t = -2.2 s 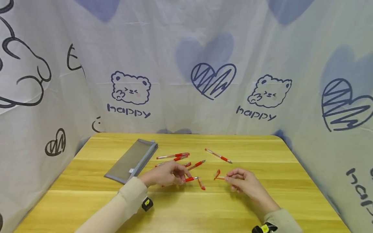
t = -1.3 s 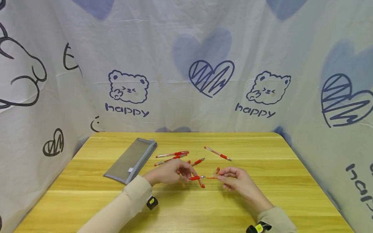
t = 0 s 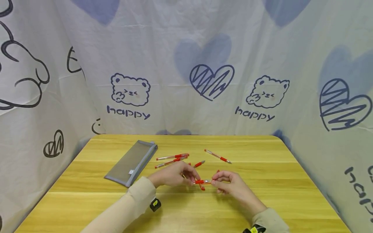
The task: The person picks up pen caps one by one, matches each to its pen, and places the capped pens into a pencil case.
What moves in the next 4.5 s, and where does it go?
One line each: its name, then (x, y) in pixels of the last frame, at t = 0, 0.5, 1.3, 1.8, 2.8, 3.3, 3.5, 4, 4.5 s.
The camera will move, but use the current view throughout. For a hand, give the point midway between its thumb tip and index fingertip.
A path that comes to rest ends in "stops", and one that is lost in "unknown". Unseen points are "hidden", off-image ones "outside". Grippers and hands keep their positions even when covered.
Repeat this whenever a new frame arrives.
red gel pen: (192, 183) (193, 185) (193, 193) (194, 195) (179, 188) (171, 186) (168, 184) (164, 181) (164, 180)
clear pen cap with red clip: (208, 182) (207, 183) (208, 185) (208, 187) (193, 180) (185, 179) (182, 177) (177, 175) (178, 176)
left hand: (194, 179) (194, 182) (197, 187) (198, 189) (184, 182) (176, 179) (173, 179) (168, 177) (166, 175)

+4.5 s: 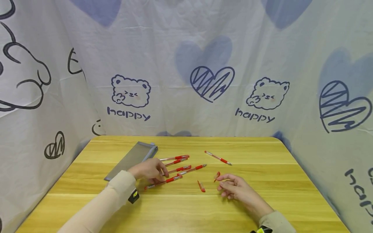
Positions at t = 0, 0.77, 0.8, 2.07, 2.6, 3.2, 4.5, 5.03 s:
left hand: (166, 176) (169, 171) (169, 170) (183, 167) (188, 163) (194, 164) (196, 169) (196, 168)
right hand: (215, 178) (217, 177) (217, 177) (221, 174) (222, 172) (225, 172) (226, 171) (222, 168)

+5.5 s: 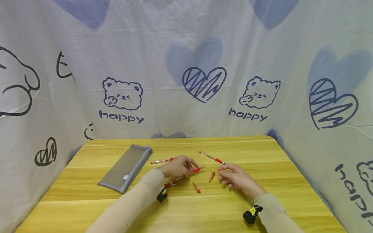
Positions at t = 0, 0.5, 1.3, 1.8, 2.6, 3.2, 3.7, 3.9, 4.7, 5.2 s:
red gel pen: (191, 173) (190, 172) (187, 177) (180, 180) (180, 183) (185, 182) (186, 183) (189, 184) (189, 186) (192, 189)
clear pen cap with red clip: (212, 177) (212, 177) (212, 177) (209, 178) (209, 174) (206, 175) (203, 176) stops
left hand: (191, 169) (191, 168) (189, 170) (183, 173) (183, 176) (186, 177) (189, 178) (190, 178) (194, 179) (195, 180)
right hand: (215, 167) (213, 167) (209, 170) (209, 174) (209, 172) (207, 170) (205, 170) (204, 170) (203, 168) (201, 168)

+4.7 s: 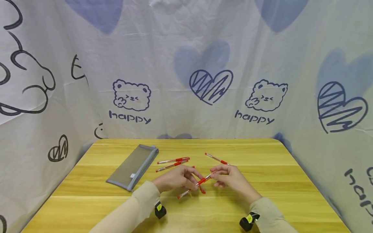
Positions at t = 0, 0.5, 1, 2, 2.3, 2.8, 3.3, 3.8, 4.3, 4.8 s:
red gel pen: (195, 186) (197, 189) (198, 190) (195, 186) (190, 185) (187, 181) (183, 178) (180, 176) (179, 175) (180, 182)
clear pen cap with red clip: (208, 177) (207, 177) (207, 177) (206, 177) (203, 176) (200, 174) (196, 172) (194, 172) (193, 172) (194, 181)
left hand: (199, 180) (200, 181) (201, 180) (198, 179) (195, 179) (191, 176) (188, 174) (185, 173) (182, 172) (178, 170)
right hand: (208, 169) (206, 169) (206, 169) (206, 169) (206, 169) (209, 170) (213, 172) (215, 172) stops

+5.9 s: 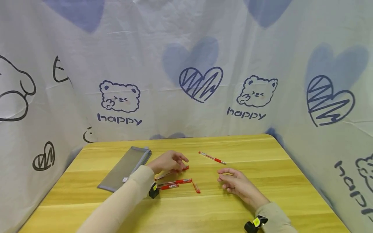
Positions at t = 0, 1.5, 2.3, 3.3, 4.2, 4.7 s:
red gel pen: (212, 158) (212, 158) (211, 159) (207, 159) (196, 159) (188, 160)
left hand: (183, 163) (205, 152) (204, 156) (201, 158) (193, 159) (184, 160)
right hand: (215, 171) (217, 172) (216, 172) (214, 172) (200, 180) (196, 183)

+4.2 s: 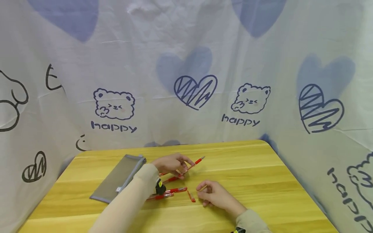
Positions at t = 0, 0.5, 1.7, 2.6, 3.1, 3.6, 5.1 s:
red gel pen: (192, 166) (184, 168) (170, 181) (173, 193) (175, 197) (176, 199) (188, 194)
clear pen cap with red clip: (191, 197) (191, 197) (191, 197) (201, 191) (198, 191) (197, 192) (198, 180)
left hand: (188, 166) (180, 168) (166, 181) (167, 192) (171, 196) (172, 198) (187, 193)
right hand: (195, 188) (192, 190) (193, 195) (200, 189) (198, 187) (197, 187) (197, 170)

